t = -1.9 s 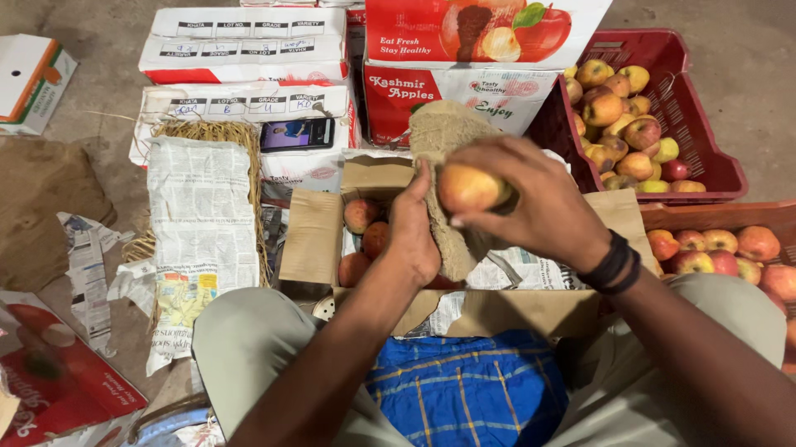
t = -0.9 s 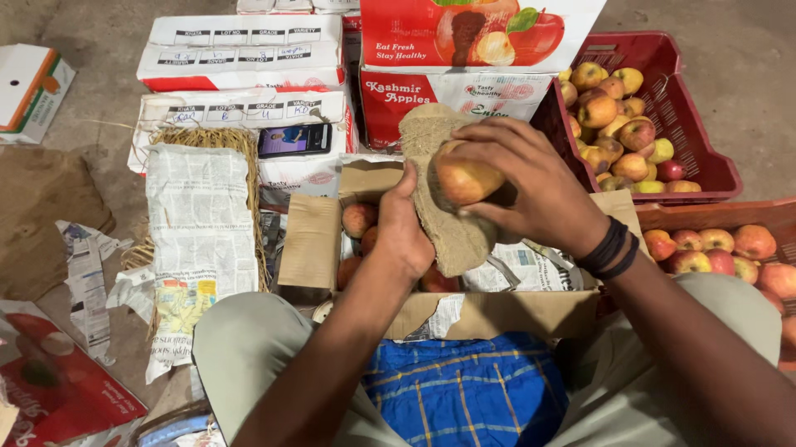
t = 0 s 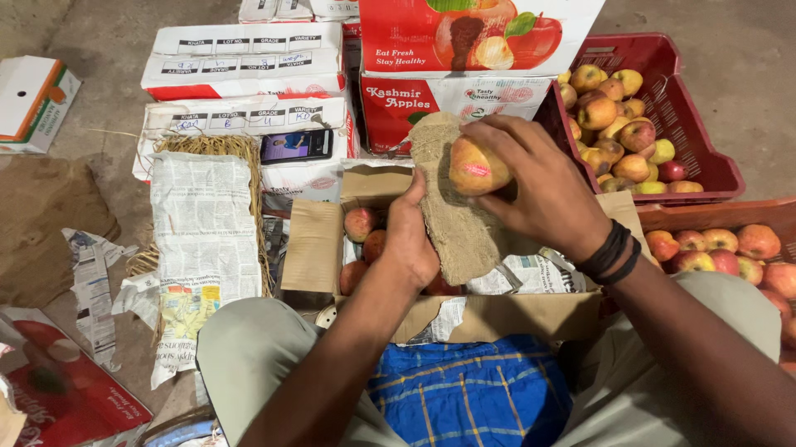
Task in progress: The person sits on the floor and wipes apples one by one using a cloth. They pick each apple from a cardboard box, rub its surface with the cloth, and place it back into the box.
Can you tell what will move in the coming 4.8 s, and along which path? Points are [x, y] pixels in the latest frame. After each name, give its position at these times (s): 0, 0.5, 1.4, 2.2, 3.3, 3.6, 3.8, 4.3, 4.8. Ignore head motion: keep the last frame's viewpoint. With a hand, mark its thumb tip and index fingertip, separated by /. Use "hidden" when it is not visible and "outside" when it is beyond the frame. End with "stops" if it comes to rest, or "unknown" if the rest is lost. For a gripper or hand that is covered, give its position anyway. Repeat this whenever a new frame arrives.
tan burlap cloth: [455, 205] [462, 212] [444, 190] [453, 204] [462, 175] [480, 224] [473, 175] [385, 149] [399, 159]
red-yellow apple: [480, 165] [472, 176] [459, 195] [472, 186] [471, 219] [486, 178] [465, 206] [596, 181] [629, 214]
left hand: [418, 169]/[459, 169] [422, 168]/[465, 174] [409, 164]/[451, 165] [423, 173]/[447, 167] [418, 163]/[464, 166] [438, 185]/[484, 190] [428, 174]/[473, 180] [328, 150]/[363, 135] [369, 133]/[390, 129]
right hand: [471, 198]/[466, 124] [471, 196]/[479, 125] [460, 227]/[466, 148] [462, 222]/[449, 165] [471, 252]/[459, 174] [465, 209]/[483, 127] [461, 245]/[463, 169] [598, 208]/[598, 153] [645, 200]/[668, 197]

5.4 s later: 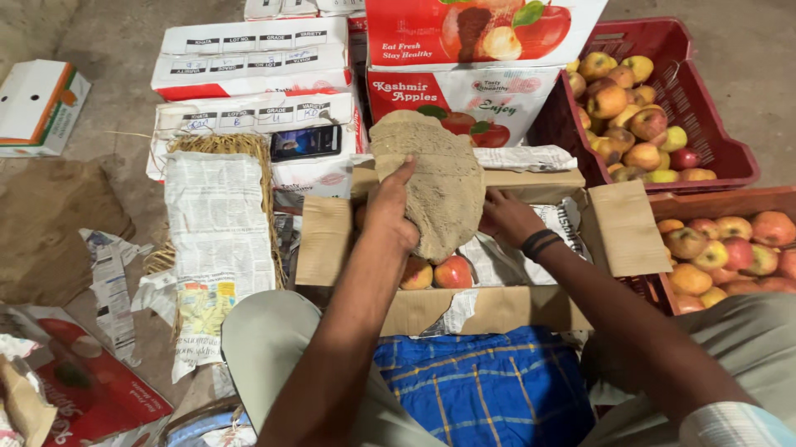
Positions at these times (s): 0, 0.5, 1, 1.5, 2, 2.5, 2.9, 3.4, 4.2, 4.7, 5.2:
tan burlap cloth: [430, 180] [442, 181] [446, 164] [435, 174] [435, 182] [443, 166] [440, 190] [455, 181] [466, 199] [460, 188] [475, 203]
elongated pink-red apple: [485, 178] [495, 149] [463, 171] [455, 171] [449, 161] [453, 190] [454, 164] [469, 165] [475, 170] [480, 169] [471, 161]
left hand: [411, 156]/[425, 156] [410, 162]/[443, 162] [420, 153]/[455, 152] [405, 159]/[443, 152] [401, 160]/[438, 153] [402, 156]/[443, 160] [408, 160]/[443, 154] [415, 154]/[453, 151] [431, 162]/[466, 155] [437, 161]/[463, 152] [432, 157]/[472, 155]
right hand: [484, 227]/[475, 205] [508, 161]/[498, 121] [467, 206]/[464, 144] [459, 207]/[454, 138] [454, 188]/[456, 128] [474, 222]/[453, 152] [452, 199]/[451, 133] [467, 201]/[474, 128] [496, 198]/[454, 159] [471, 212]/[459, 148] [471, 201]/[466, 109]

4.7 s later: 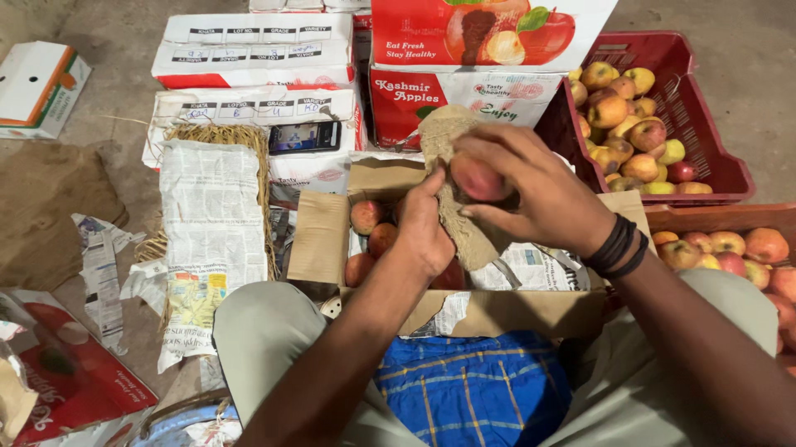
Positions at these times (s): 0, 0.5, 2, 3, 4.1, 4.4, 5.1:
tan burlap cloth: [460, 192] [474, 208] [471, 198] [474, 201] [472, 198] [467, 197] [474, 204]
elongated pink-red apple: [480, 174] [471, 166] [488, 174] [497, 157] [493, 151] [486, 183] [490, 162]
right hand: [469, 217]/[459, 151] [469, 206]/[469, 113] [488, 212]/[473, 144] [475, 200]/[496, 120] [479, 194]/[478, 123] [486, 221]/[467, 154] [476, 209]/[467, 121]

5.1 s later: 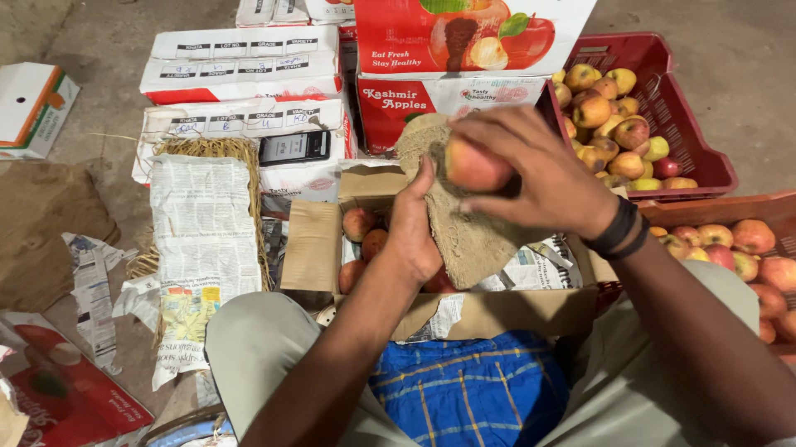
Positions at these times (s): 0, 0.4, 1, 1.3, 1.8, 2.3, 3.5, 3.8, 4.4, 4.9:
tan burlap cloth: [465, 205] [464, 209] [451, 204] [441, 181] [435, 182] [440, 191] [446, 197] [445, 194] [445, 209] [451, 202]
elongated pink-red apple: [479, 163] [479, 154] [462, 175] [458, 196] [454, 196] [467, 183] [463, 181] [475, 168] [454, 197] [457, 185]
left hand: [423, 156]/[470, 163] [422, 157]/[465, 165] [413, 156]/[458, 164] [406, 148]/[460, 158] [404, 155]/[447, 156] [410, 156]/[454, 154] [413, 157]/[460, 161] [413, 153]/[453, 161] [411, 168]/[455, 172] [413, 158]/[456, 165]
right hand: [466, 210]/[454, 123] [468, 197]/[461, 119] [465, 214]/[458, 139] [466, 241]/[452, 158] [459, 237]/[448, 148] [469, 219]/[467, 133] [461, 215]/[467, 148] [454, 202]/[467, 140] [452, 235]/[445, 159] [461, 218]/[455, 137]

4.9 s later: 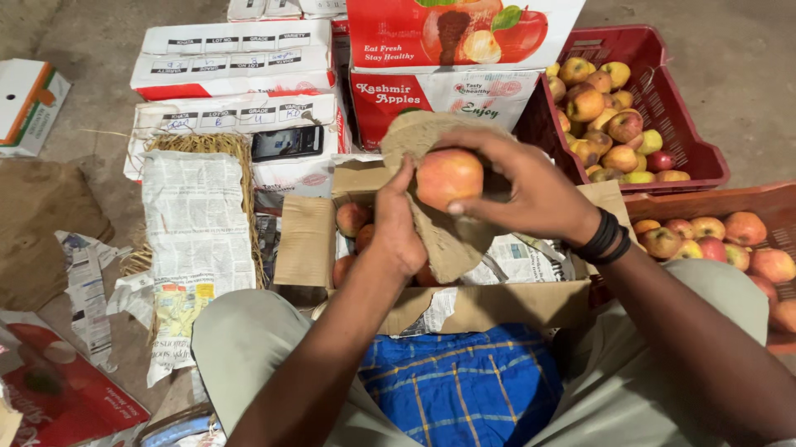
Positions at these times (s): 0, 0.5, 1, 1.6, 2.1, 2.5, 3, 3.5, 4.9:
tan burlap cloth: [445, 199] [465, 208] [499, 167] [498, 158] [501, 158] [504, 154] [450, 195] [438, 193] [460, 224]
elongated pink-red apple: [449, 180] [471, 179] [518, 139] [515, 138] [516, 142] [525, 138] [471, 171] [467, 167] [473, 202]
left hand: [406, 155]/[450, 161] [387, 131]/[399, 143] [319, 137]/[290, 118] [319, 131]/[290, 121] [314, 125]/[286, 113] [332, 119]/[314, 115] [411, 168]/[459, 165] [406, 167]/[452, 165] [415, 187]/[463, 186]
right hand: [454, 213]/[447, 132] [463, 201]/[467, 142] [506, 160]/[508, 103] [504, 160]/[497, 108] [508, 164]/[499, 112] [512, 165]/[509, 99] [479, 208]/[473, 140] [462, 204]/[453, 148] [467, 233]/[459, 176]

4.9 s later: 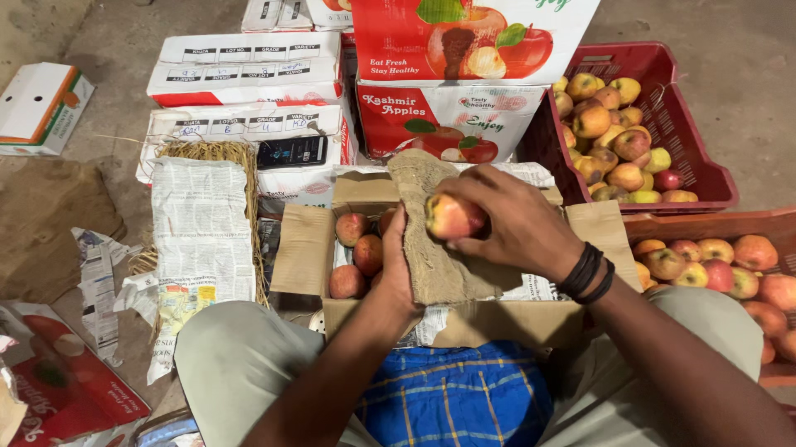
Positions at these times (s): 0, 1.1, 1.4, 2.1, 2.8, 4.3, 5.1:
tan burlap cloth: [448, 236] [338, 169] [341, 170] [360, 171] [444, 206] [445, 197] [448, 197]
yellow apple with red blush: [434, 217] [434, 217] [434, 217] [441, 235] [461, 202] [462, 180] [457, 211]
left hand: [404, 198]/[452, 198] [248, 148]/[308, 117] [288, 140]/[327, 119] [316, 146]/[355, 137] [402, 184]/[441, 178] [399, 167]/[435, 159] [397, 169]/[441, 163]
right hand: [450, 246]/[443, 188] [728, 235]/[746, 203] [538, 217]/[528, 186] [441, 250]/[422, 210] [464, 219]/[472, 159] [457, 214]/[463, 155] [465, 225]/[464, 182]

